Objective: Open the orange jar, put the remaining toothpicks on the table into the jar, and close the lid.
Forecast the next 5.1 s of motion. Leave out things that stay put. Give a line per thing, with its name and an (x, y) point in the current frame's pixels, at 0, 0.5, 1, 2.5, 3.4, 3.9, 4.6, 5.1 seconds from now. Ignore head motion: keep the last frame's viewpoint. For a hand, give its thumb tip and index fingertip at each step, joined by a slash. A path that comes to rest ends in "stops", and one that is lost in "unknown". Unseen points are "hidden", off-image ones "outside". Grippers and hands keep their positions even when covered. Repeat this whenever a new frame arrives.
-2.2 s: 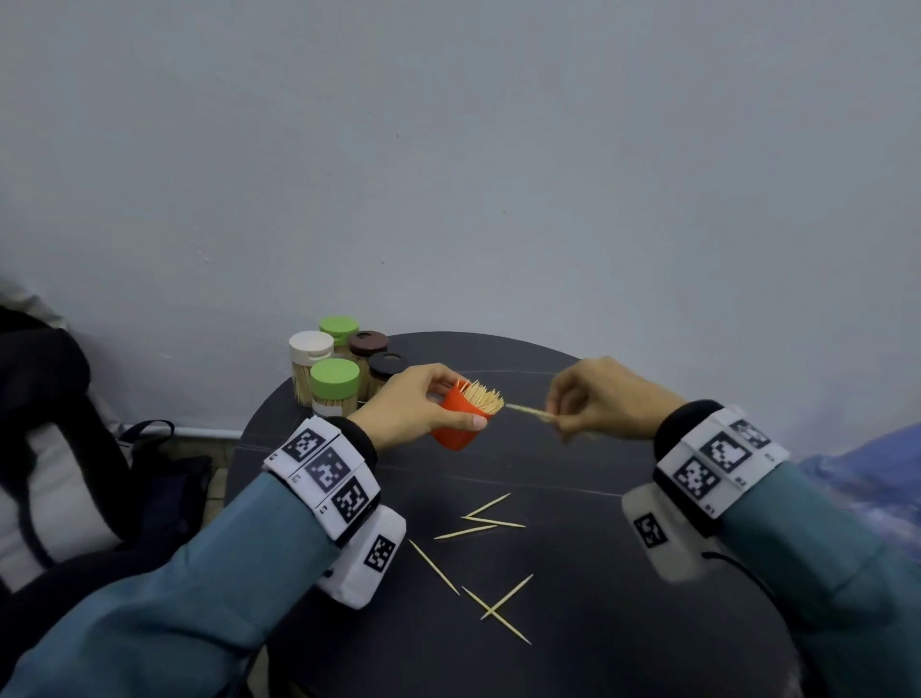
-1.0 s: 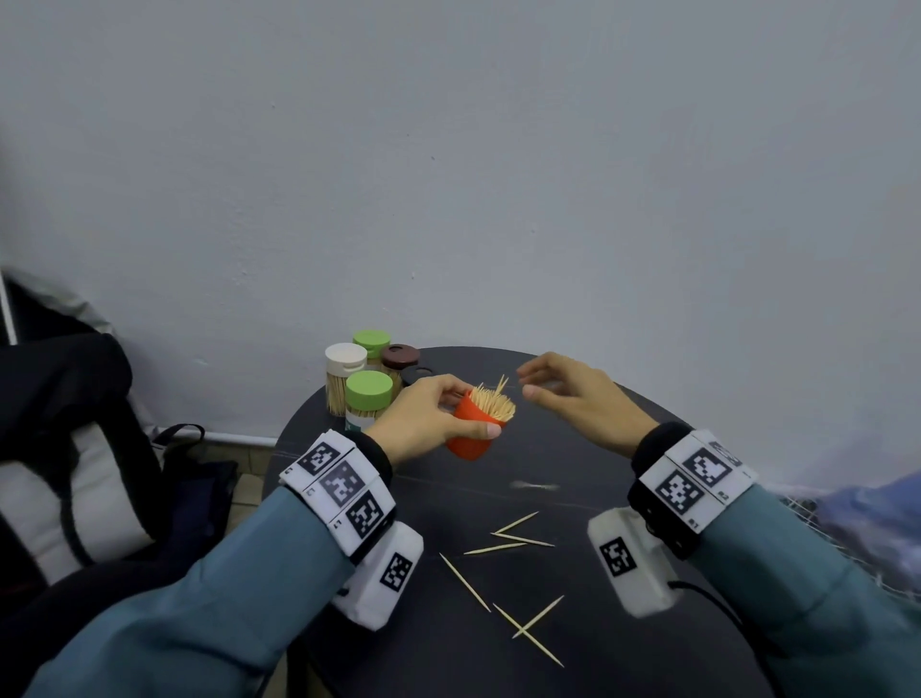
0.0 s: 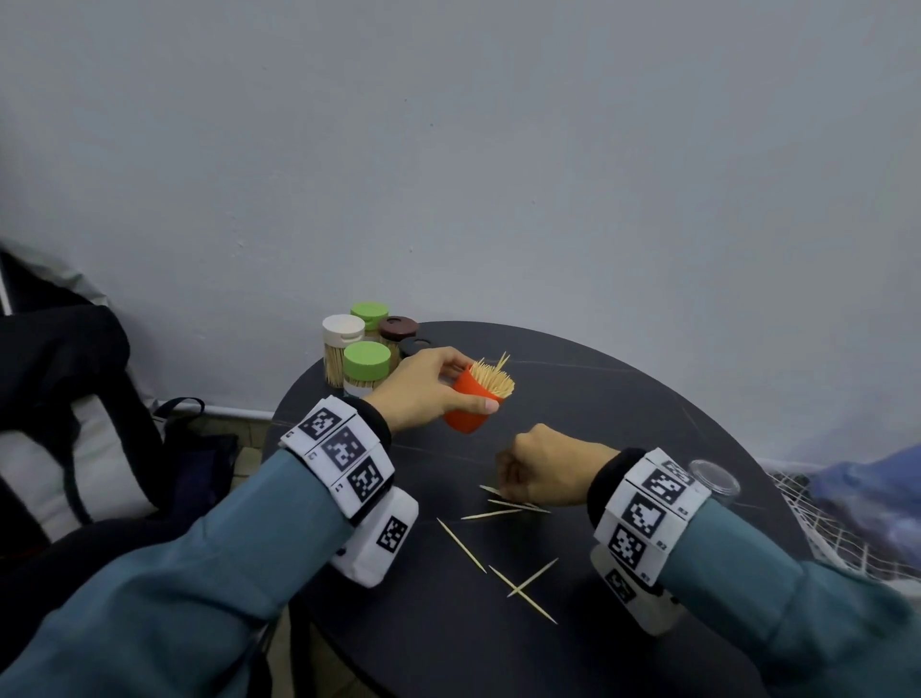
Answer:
orange toothpick jar: (475, 399) (480, 406) (479, 406) (483, 403) (467, 403) (453, 400) (455, 395) (455, 388)
wooden toothpick: (532, 577) (532, 577) (532, 577) (532, 577) (483, 551) (441, 546) hidden hidden
wooden toothpick: (522, 594) (528, 556) hidden hidden hidden hidden hidden hidden
left hand: (496, 402)/(481, 363) (501, 410)/(483, 369) (501, 411)/(481, 369) (505, 405)/(486, 366) (489, 407)/(470, 367) (474, 403)/(457, 365) (476, 394)/(456, 357) (477, 388)/(462, 353)
right hand: (497, 486)/(497, 484) (516, 557)/(509, 524) (516, 543)/(517, 518) (552, 366)/(538, 359) (496, 542)/(492, 536) (447, 531)/(459, 520) (444, 543)/(449, 510) (501, 386)/(500, 387)

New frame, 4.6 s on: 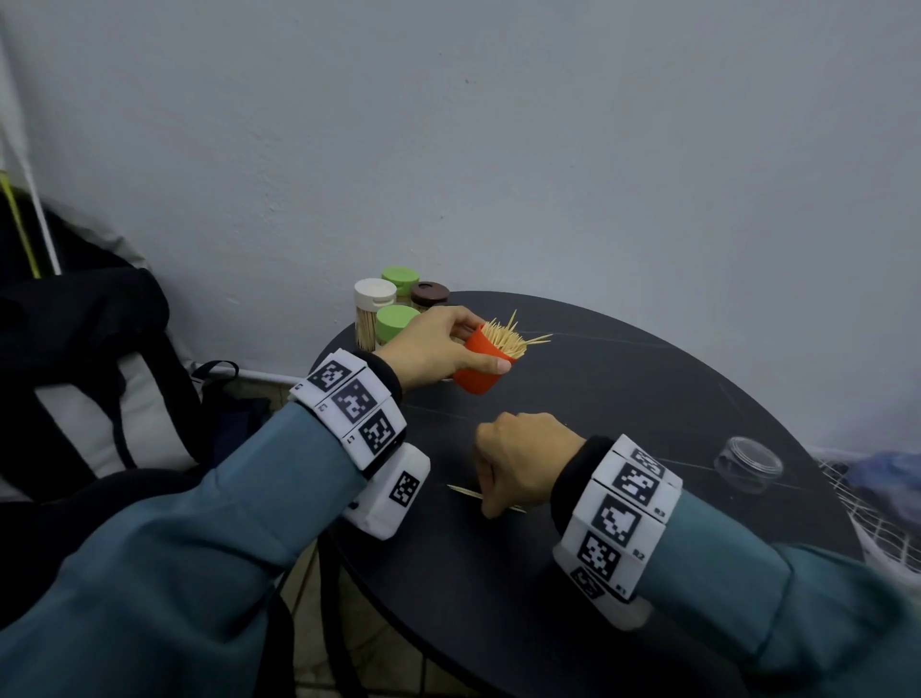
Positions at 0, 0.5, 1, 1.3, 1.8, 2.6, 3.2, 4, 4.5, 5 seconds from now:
orange toothpick jar: (488, 360) (489, 352) (519, 362) (531, 364) (537, 384) (449, 309) (498, 355) (576, 384) (574, 387) (551, 379)
clear plastic lid: (748, 465) (748, 465) (748, 465) (748, 465) (748, 465) (748, 465) (740, 462) (730, 458) (643, 360) (610, 362)
wooden toothpick: hidden hidden hidden (523, 445) (523, 445) (516, 454) (569, 319) hidden hidden hidden
left hand: (510, 359)/(490, 321) (511, 353)/(496, 318) (542, 361)/(529, 328) (553, 364)/(541, 331) (571, 391)/(551, 353) (470, 308)/(437, 269) (517, 359)/(503, 322) (602, 380)/(613, 311) (599, 385)/(598, 335) (575, 384)/(558, 344)
right hand: (475, 504)/(479, 473) (538, 350)/(537, 350) (554, 275)/(550, 260) (566, 316)/(552, 292) (543, 302)/(520, 300) (510, 463)/(510, 454) (575, 333)/(572, 331) (701, 481)/(693, 427) (642, 330)/(620, 345) (611, 330)/(592, 348)

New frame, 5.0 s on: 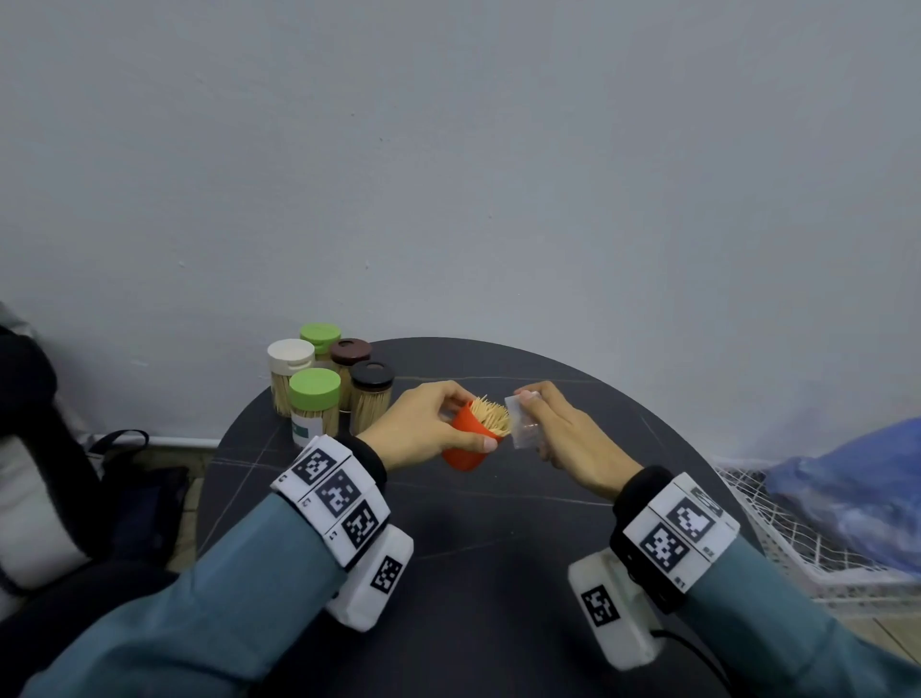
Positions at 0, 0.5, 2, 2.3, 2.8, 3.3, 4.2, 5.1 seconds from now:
orange toothpick jar: (473, 436) (469, 441) (456, 438) (450, 437) (444, 438) (448, 428) (380, 402) (342, 385)
clear plastic lid: (524, 419) (494, 420) (485, 421) (481, 417) (477, 420) (473, 400) (402, 366) (350, 350)
black-lidded toothpick jar: (370, 394) (370, 394) (370, 394) (370, 394) (370, 394) (370, 394) hidden (424, 399)
left hand: (496, 440)/(479, 397) (494, 451)/(483, 407) (485, 455)/(483, 417) (476, 453)/(468, 409) (471, 448)/(465, 405) (474, 428)/(469, 398) (413, 405)/(405, 372) (364, 392)/(350, 339)
right hand: (525, 385)/(511, 402) (503, 382)/(499, 399) (476, 388)/(479, 397) (468, 392)/(470, 396) (461, 394)/(456, 388) (458, 373)/(460, 375) (380, 359)/(389, 361) (416, 407)/(434, 371)

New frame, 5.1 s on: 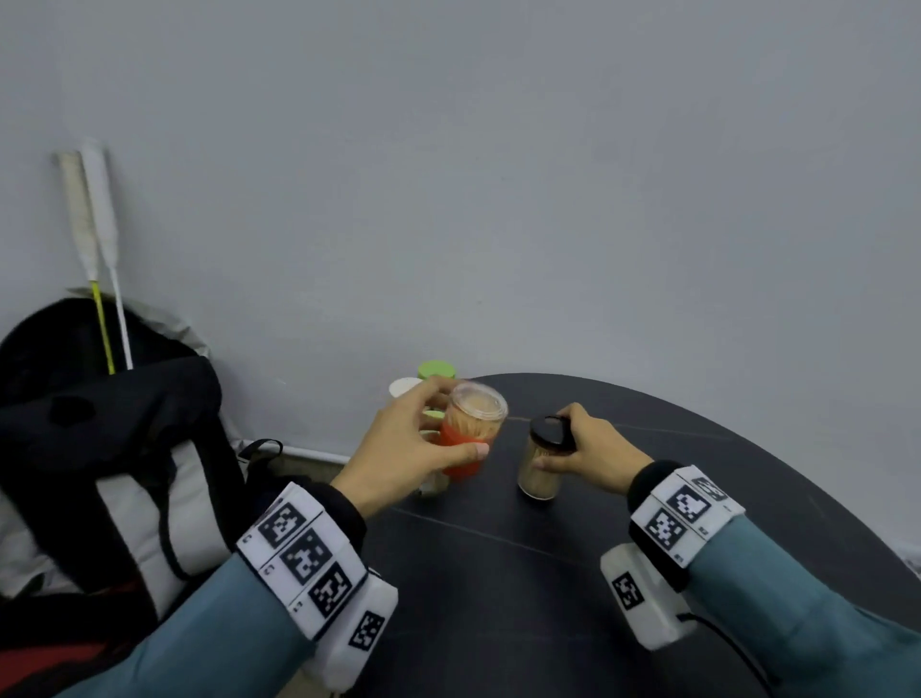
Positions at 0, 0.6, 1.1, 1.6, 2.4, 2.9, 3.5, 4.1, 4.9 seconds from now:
orange toothpick jar: (466, 442) (647, 494) (666, 495) stops
clear plastic lid: (476, 407) (650, 466) (667, 468) stops
black-lidded toothpick jar: (545, 458) (654, 441) (651, 441) (655, 441) (663, 440) stops
brown-lidded toothpick jar: (468, 405) (468, 405) (468, 405) (468, 405) (475, 416) (602, 389) (617, 423) stops
green-lidded toothpick jar: (433, 475) (433, 475) (433, 475) (433, 475) (437, 447) (559, 446) (613, 466) (623, 469) (623, 469)
green-lidded toothpick jar: (436, 373) (436, 373) (436, 373) (436, 373) (436, 373) (436, 373) (436, 373) (436, 373) (441, 391)
white-lidded toothpick jar: (404, 390) (404, 390) (404, 390) (404, 390) (404, 390) (404, 390) (404, 390) (404, 390) (423, 415)
left hand: (485, 447)/(474, 391) (656, 505)/(632, 454) (671, 514)/(640, 455) (527, 450)/(532, 420) (440, 460)/(440, 412) (568, 462)/(549, 400) (615, 486)/(598, 435) (575, 464)/(560, 414) (433, 429)/(419, 380)
right hand: (532, 459)/(551, 420) (660, 467)/(650, 424) (678, 465)/(659, 427) (610, 425)/(598, 390) (462, 414)/(484, 386) (594, 392)/(599, 355) (626, 443)/(614, 400) (616, 417)/(602, 385) (437, 405)/(435, 371)

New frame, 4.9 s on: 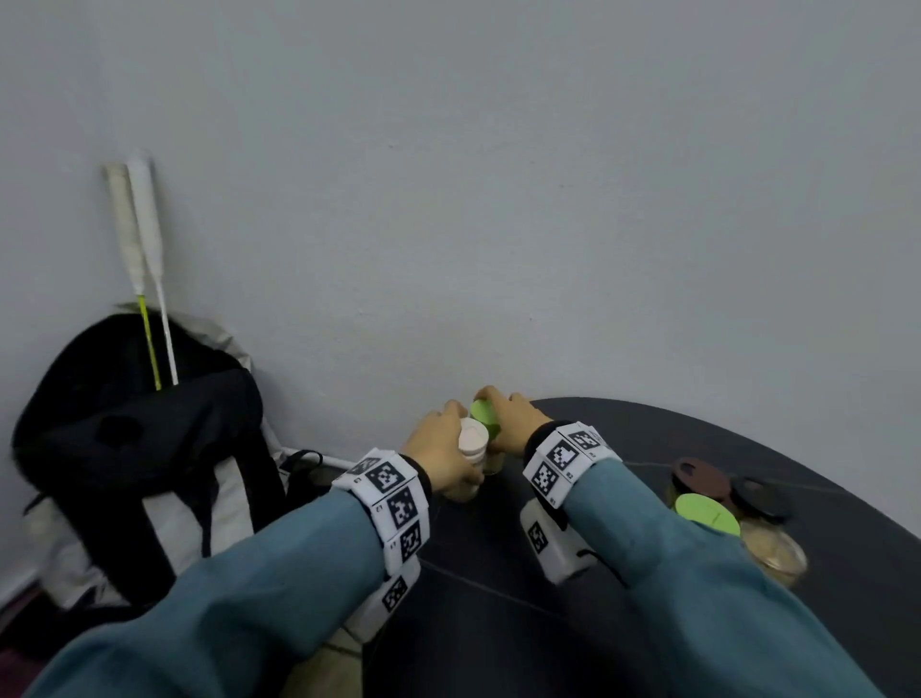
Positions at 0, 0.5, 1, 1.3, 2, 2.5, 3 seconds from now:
green-lidded toothpick jar: (488, 429) (570, 496) (636, 539) (640, 545) stops
white-lidded toothpick jar: (468, 458) (493, 478) (600, 470) (598, 482) (618, 463) (649, 467) (654, 469)
left hand: (479, 475)/(464, 416) (502, 488)/(492, 437) (618, 481)/(595, 435) (598, 490)/(585, 426) (655, 476)/(612, 435) (667, 475)/(651, 443) (672, 473)/(650, 429)
right hand: (483, 444)/(480, 403) (563, 505)/(559, 442) (641, 557)/(614, 476) (680, 493)/(673, 444) (685, 493)/(697, 451) (687, 491)/(697, 451) (697, 474)/(703, 443)

